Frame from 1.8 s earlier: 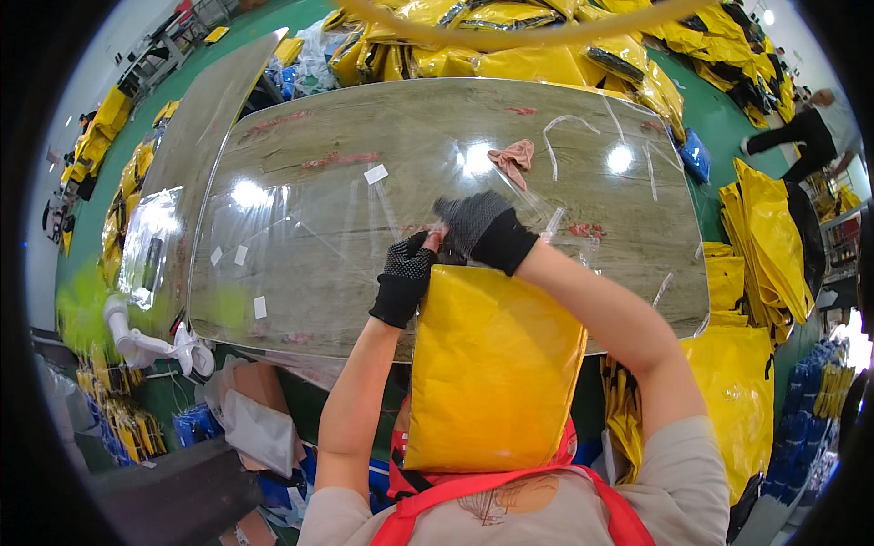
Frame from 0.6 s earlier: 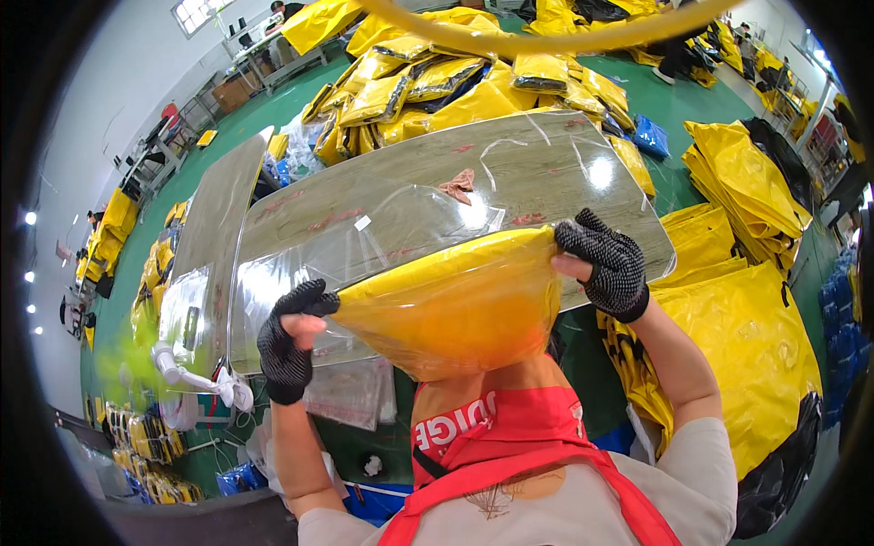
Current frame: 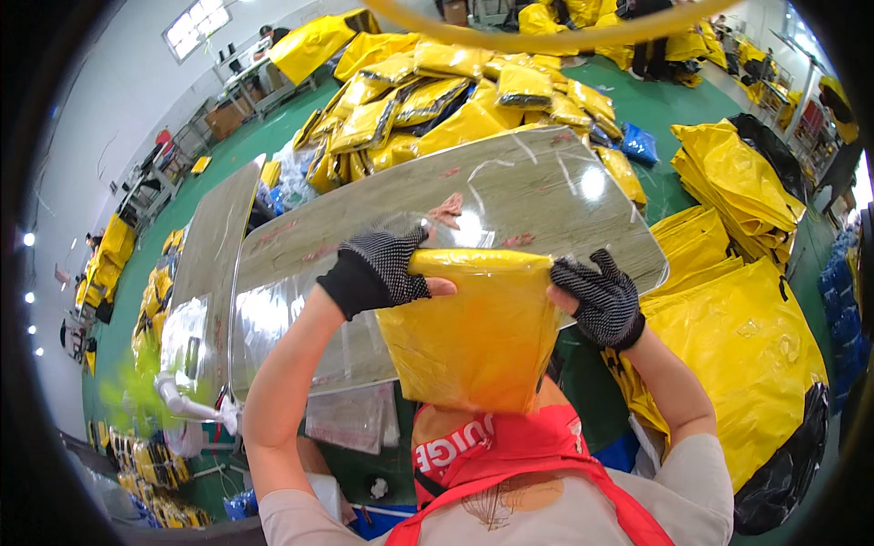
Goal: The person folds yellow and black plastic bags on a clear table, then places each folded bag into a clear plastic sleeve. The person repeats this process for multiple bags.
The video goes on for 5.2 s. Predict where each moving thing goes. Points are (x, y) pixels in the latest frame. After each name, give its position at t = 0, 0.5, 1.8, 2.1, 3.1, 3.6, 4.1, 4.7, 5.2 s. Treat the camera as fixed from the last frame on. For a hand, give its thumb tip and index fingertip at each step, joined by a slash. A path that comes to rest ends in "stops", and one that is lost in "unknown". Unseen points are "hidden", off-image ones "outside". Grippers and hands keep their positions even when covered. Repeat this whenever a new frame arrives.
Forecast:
yellow and black plastic bag: (737, 366) (737, 366) (624, 278) (508, 310) (457, 295) (460, 280) (459, 326) (485, 305) (494, 315)
left hand: (450, 283)/(427, 242) (344, 297)/(327, 269) (443, 179)/(482, 212) (377, 257)/(360, 262) (258, 321)/(254, 319) (407, 290)/(397, 261) (403, 337)/(394, 304) (406, 310)/(379, 273) (469, 316)/(468, 276)
right hand: (557, 301)/(549, 284) (478, 276)/(453, 237) (429, 437)/(442, 419) (393, 518)/(387, 502) (626, 165)/(637, 158) (468, 96)/(475, 88) (586, 302)/(561, 290) (554, 330)/(538, 304) (602, 278)/(599, 239)

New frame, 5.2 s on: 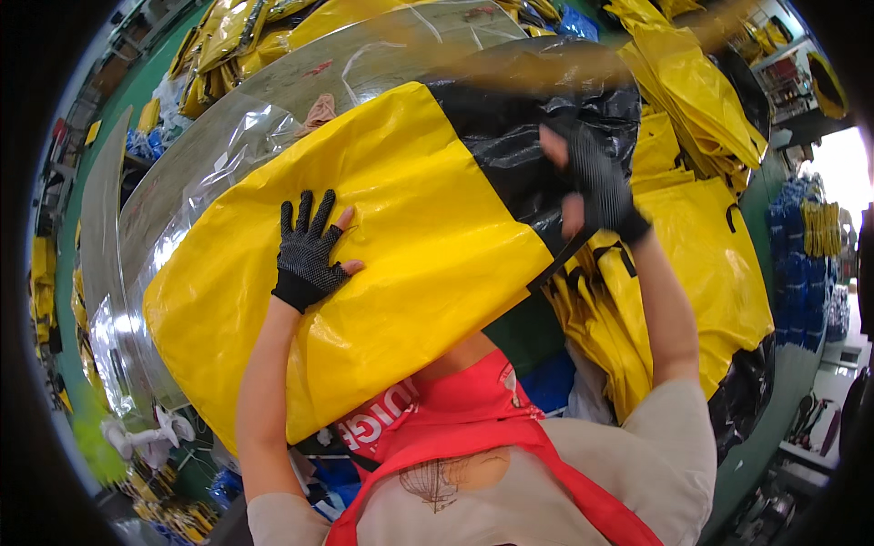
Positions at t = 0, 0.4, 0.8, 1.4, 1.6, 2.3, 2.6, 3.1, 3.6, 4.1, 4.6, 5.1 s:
yellow and black plastic bag: (396, 239) (397, 266) (352, 270) (289, 308) (285, 305) (325, 276) (350, 253) (396, 230) (343, 244) (274, 281) (280, 295) (331, 244)
left hand: (358, 263)/(349, 208) (477, 234)/(493, 190) (373, 294)/(392, 267) (201, 425)/(186, 419) (194, 420)/(185, 413) (186, 364)/(187, 365) (174, 335)/(155, 326) (410, 240)/(391, 190) (456, 215)/(441, 169) (308, 350)/(289, 321) (197, 353)/(178, 357) (258, 273)/(273, 241)
right hand: (540, 205)/(538, 151) (547, 301)/(543, 282) (482, 160)/(488, 140) (499, 145)/(511, 139) (501, 143)/(513, 133) (512, 144)/(517, 131) (488, 150)/(505, 133) (553, 153)/(552, 134) (482, 209)/(490, 161) (352, 296)/(317, 282) (271, 310)/(255, 265) (282, 299)/(267, 274)

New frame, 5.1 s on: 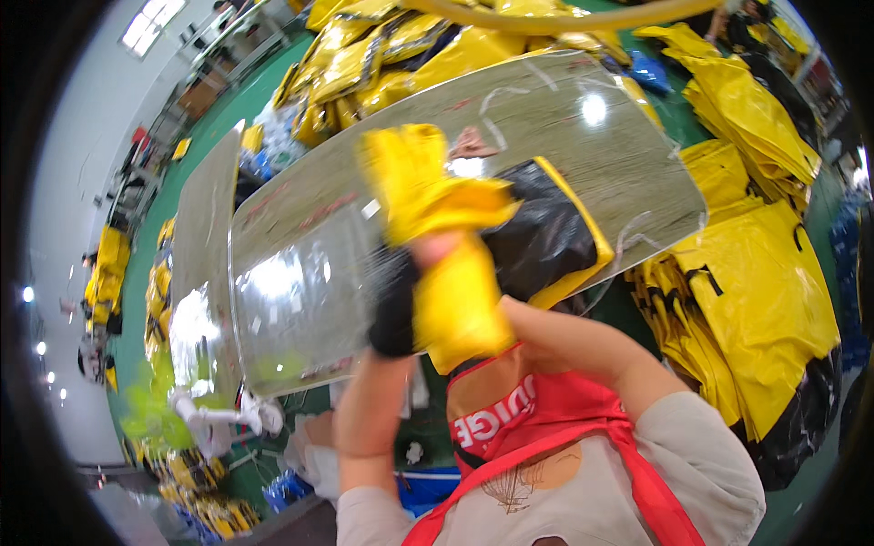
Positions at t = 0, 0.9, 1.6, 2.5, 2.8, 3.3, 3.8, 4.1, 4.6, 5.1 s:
yellow and black plastic bag: (485, 246) (527, 256) (584, 233) (614, 292) (608, 296) (504, 347) (513, 348) (510, 356) (507, 358) (494, 374)
clear plastic sleeve: (352, 266) (352, 266) (352, 266) (426, 238) (427, 241) (419, 246) (448, 244) (446, 234) (455, 243) (443, 266)
left hand: (435, 254)/(442, 234) (527, 243)/(509, 198) (564, 294)/(540, 228) (480, 233)/(470, 219) (474, 266)/(475, 247) (472, 309)/(457, 271) (464, 331)/(439, 293) (456, 340)/(430, 301) (454, 345)/(429, 314) (433, 373)/(419, 350)
right hand: (423, 299)/(409, 277) (571, 253)/(568, 220) (646, 279)/(634, 272) (673, 322)/(663, 296) (677, 309)/(662, 288) (579, 331)/(570, 320) (539, 236)/(541, 239) (531, 262)/(532, 259) (564, 271)/(566, 272) (540, 351)/(529, 329)

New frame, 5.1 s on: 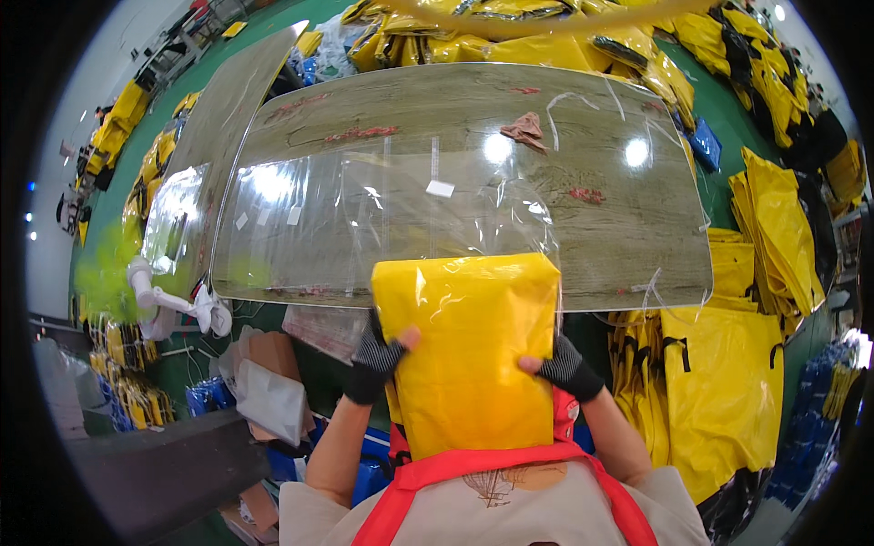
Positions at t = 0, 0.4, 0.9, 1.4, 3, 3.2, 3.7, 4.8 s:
yellow and black plastic bag: (471, 355) (497, 352) (490, 358) (497, 358) (490, 362) (487, 361) (507, 280) (596, 141)
clear plastic sleeve: (462, 232) (473, 228) (477, 226) (497, 267) (493, 333) (486, 326) (502, 263) (615, 147)
left hand: (414, 329)/(407, 301) (439, 359)/(440, 352) (479, 322)/(471, 282) (442, 360)/(442, 339) (429, 306)/(440, 297) (439, 365)/(439, 342) (483, 370)/(450, 336) (586, 350)/(592, 323)
right hand: (523, 351)/(519, 325) (530, 359)/(540, 331) (494, 330)/(498, 283) (548, 373)/(542, 341) (557, 321)/(540, 313) (543, 366)/(537, 344) (599, 348)/(596, 323) (684, 237)/(689, 220)

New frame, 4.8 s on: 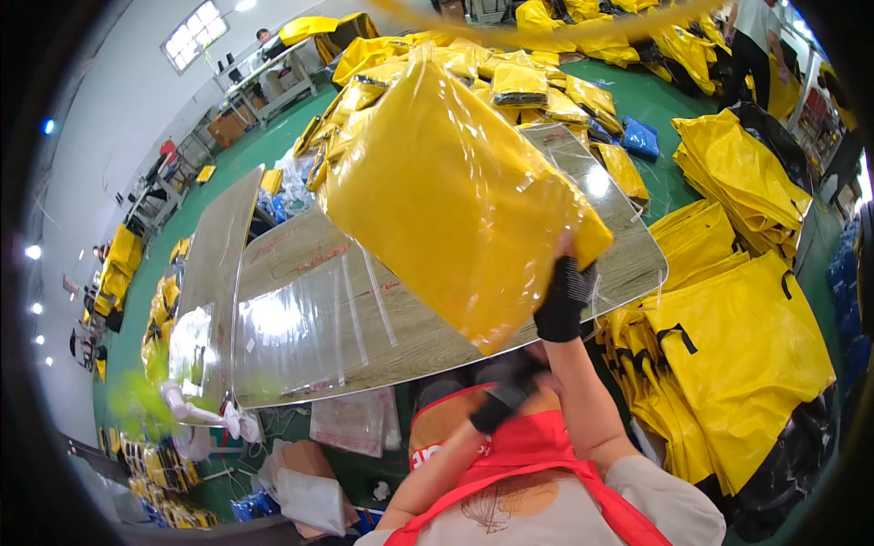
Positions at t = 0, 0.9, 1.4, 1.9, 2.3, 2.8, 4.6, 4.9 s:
yellow and black plastic bag: (457, 205) (433, 310) (458, 368) (436, 349) (436, 360) (433, 369) (566, 46) (566, 46)
clear plastic sleeve: (457, 205) (433, 301) (453, 356) (435, 334) (433, 345) (433, 369) (566, 46) (566, 46)
yellow and black plastic bag: (748, 366) (748, 366) (748, 366) (748, 366) (748, 366) (748, 366) (757, 387) (759, 382)
thin white adhesive backing strip: hidden hidden (422, 261) (433, 219) (537, 92) hidden hidden hidden
left hand: (539, 371)/(538, 348) (257, 319)/(286, 298) (378, 273)/(392, 280) (386, 281)/(399, 284) (340, 284)/(360, 288) (316, 400)/(321, 392) unknown
right hand: (564, 240)/(572, 223) (572, 221)/(553, 223) (471, 250)/(473, 247) (448, 198)/(449, 194) (494, 227)/(494, 238) (554, 330)/(540, 316) (672, 362)/(679, 358) (699, 353)/(704, 357)

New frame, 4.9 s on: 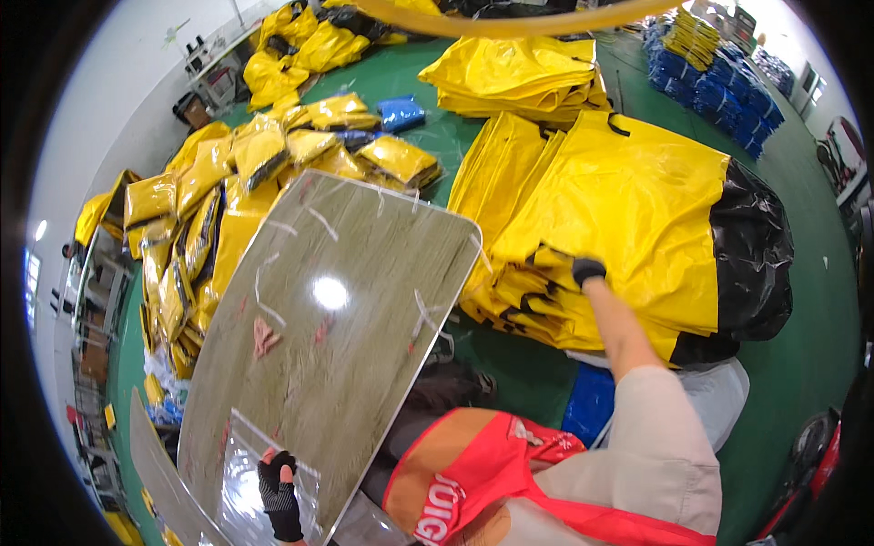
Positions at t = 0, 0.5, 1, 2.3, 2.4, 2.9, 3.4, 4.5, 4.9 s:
yellow and black plastic bag: (649, 225) (507, 332) (380, 435) (304, 436) (323, 420) (329, 479) (363, 440) (294, 409) (354, 428)
left hand: (279, 464)/(269, 448) (253, 313)/(308, 298) (219, 445)/(210, 432) (283, 390)/(261, 374) (293, 409)/(271, 392) (333, 513)/(309, 500) outside (254, 507)/(232, 507) (326, 441)/(298, 420)
right hand: (570, 250)/(579, 248) (508, 479)/(485, 473) outside (378, 296)/(364, 292) (432, 288)/(412, 278) (446, 369)/(428, 383) (453, 388)/(439, 368) (332, 236)/(324, 206) (467, 380)/(400, 341)

